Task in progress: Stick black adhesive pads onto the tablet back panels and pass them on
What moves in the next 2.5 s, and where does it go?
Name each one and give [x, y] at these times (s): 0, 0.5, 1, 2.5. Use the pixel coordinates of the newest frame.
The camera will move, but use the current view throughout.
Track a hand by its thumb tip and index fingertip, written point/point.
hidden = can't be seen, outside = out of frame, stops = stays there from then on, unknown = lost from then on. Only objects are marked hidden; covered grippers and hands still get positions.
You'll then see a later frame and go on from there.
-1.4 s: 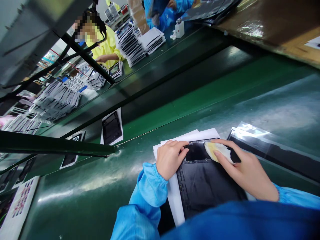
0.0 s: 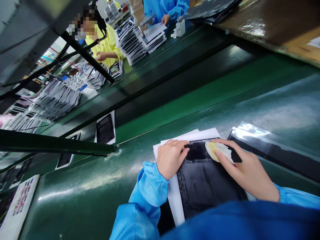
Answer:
yellow and white wiping pad: [218, 151] [217, 152] [218, 152] [242, 142]
left hand: [186, 149]/[189, 144] [186, 149]/[189, 145] [185, 154]/[188, 149] [196, 161]/[206, 156]
right hand: [219, 155]/[213, 143] [219, 154]/[213, 143] [218, 154]/[213, 143] [243, 143]/[237, 137]

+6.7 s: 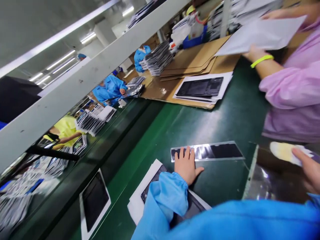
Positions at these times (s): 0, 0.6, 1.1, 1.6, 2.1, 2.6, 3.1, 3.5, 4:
yellow and white wiping pad: hidden [241, 153] [235, 145] [257, 146] [260, 156] [254, 159] [238, 161] [246, 158] [248, 158]
clear film strip of black adhesive pads: [207, 152] [211, 153] [203, 148] [197, 148] [197, 150] [200, 152] stops
left hand: [205, 167]/[194, 149] [217, 164]/[207, 148] [201, 153]/[203, 152] [207, 154]/[201, 157] [204, 154]/[199, 158] [199, 154]/[200, 158] [195, 152]/[196, 157] [206, 154]/[199, 155] [199, 153]/[203, 149]

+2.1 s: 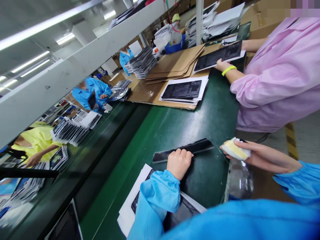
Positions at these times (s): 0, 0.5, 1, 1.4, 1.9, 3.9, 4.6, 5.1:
yellow and white wiping pad: [235, 149] [230, 153] [218, 157] [224, 153] [225, 153] hidden [153, 180] [151, 181]
black adhesive pad: hidden hidden hidden hidden hidden [144, 198] [152, 191] [150, 193]
left hand: [190, 154]/[186, 158] [185, 154]/[187, 158] [181, 152]/[182, 157] [192, 153]/[185, 155] [185, 153]/[189, 149] [127, 204]/[132, 203] [138, 195]/[141, 196] [139, 194]/[142, 196]
right hand: [234, 143]/[227, 143] [228, 145]/[219, 147] [215, 150]/[210, 151] [223, 144]/[215, 144] [225, 146]/[213, 147] unknown

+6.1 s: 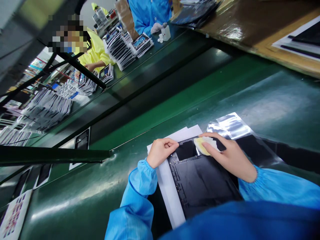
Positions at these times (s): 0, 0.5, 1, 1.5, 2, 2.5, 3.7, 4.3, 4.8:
yellow and white wiping pad: [205, 145] [204, 148] [204, 148] [204, 147] [203, 147] [201, 147] [216, 148] [215, 165] [253, 136]
black tablet back panel with white sheet: [203, 181] [203, 181] [203, 181] [203, 181] [203, 181] [203, 181] [203, 181] [199, 173] [209, 142]
black adhesive pad: [186, 151] [187, 150] [187, 150] [187, 149] [189, 150] [189, 150] [189, 150] [189, 150] [221, 106]
left hand: [178, 145]/[178, 147] [178, 149]/[178, 146] [178, 149]/[178, 146] [176, 152]/[177, 145] [173, 163]/[182, 158] [170, 159]/[183, 153] [183, 139]/[181, 141] [178, 136]/[181, 136] [176, 137]/[180, 134]
right hand: [205, 146]/[201, 138] [204, 148]/[199, 140] [205, 148]/[200, 140] [204, 149]/[199, 140] [199, 148]/[195, 140] [205, 148]/[201, 141] [219, 139]/[209, 134] [217, 153]/[205, 143] [271, 127]/[254, 114]

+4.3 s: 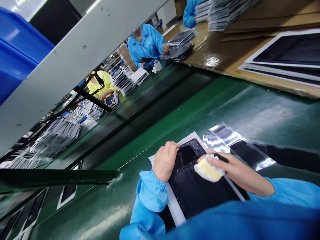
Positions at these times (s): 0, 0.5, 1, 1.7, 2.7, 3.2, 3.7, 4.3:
yellow and white wiping pad: [209, 169] [231, 141] [282, 181] [274, 183] [291, 187] [259, 176] [300, 191] [218, 176]
black tablet back panel with white sheet: [200, 181] [205, 151] [149, 127] [136, 137] stops
black adhesive pad: [185, 157] [205, 119] hidden hidden hidden hidden hidden hidden
black adhesive pad: hidden hidden hidden [251, 147] [251, 147] [244, 140] [233, 139] [201, 165]
left hand: [176, 148]/[179, 148] [175, 149]/[179, 146] [148, 123]/[146, 121] [246, 160]/[236, 138] [239, 153]/[233, 135] [252, 145]/[239, 137] [225, 145]/[229, 133] [191, 167]/[190, 158]
right hand: [208, 159]/[198, 152] [239, 132]/[228, 123] [300, 178]/[287, 159] [276, 177]/[256, 170] [286, 178]/[268, 172] [252, 168]/[241, 164] [297, 175]/[265, 161] [218, 168]/[208, 165]

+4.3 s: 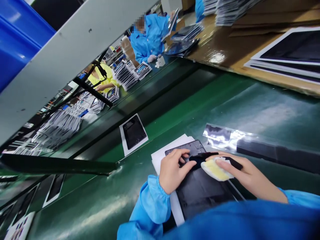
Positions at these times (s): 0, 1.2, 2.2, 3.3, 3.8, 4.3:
yellow and white wiping pad: [218, 169] [198, 149] stops
black adhesive pad: [201, 159] [184, 153] stops
left hand: [191, 160]/[190, 152] [176, 151]/[177, 150] [177, 151]/[178, 150] [178, 154]/[178, 150] [179, 154]/[179, 150] [173, 162]/[178, 156]
right hand: [218, 161]/[208, 158] [198, 150]/[194, 143] stops

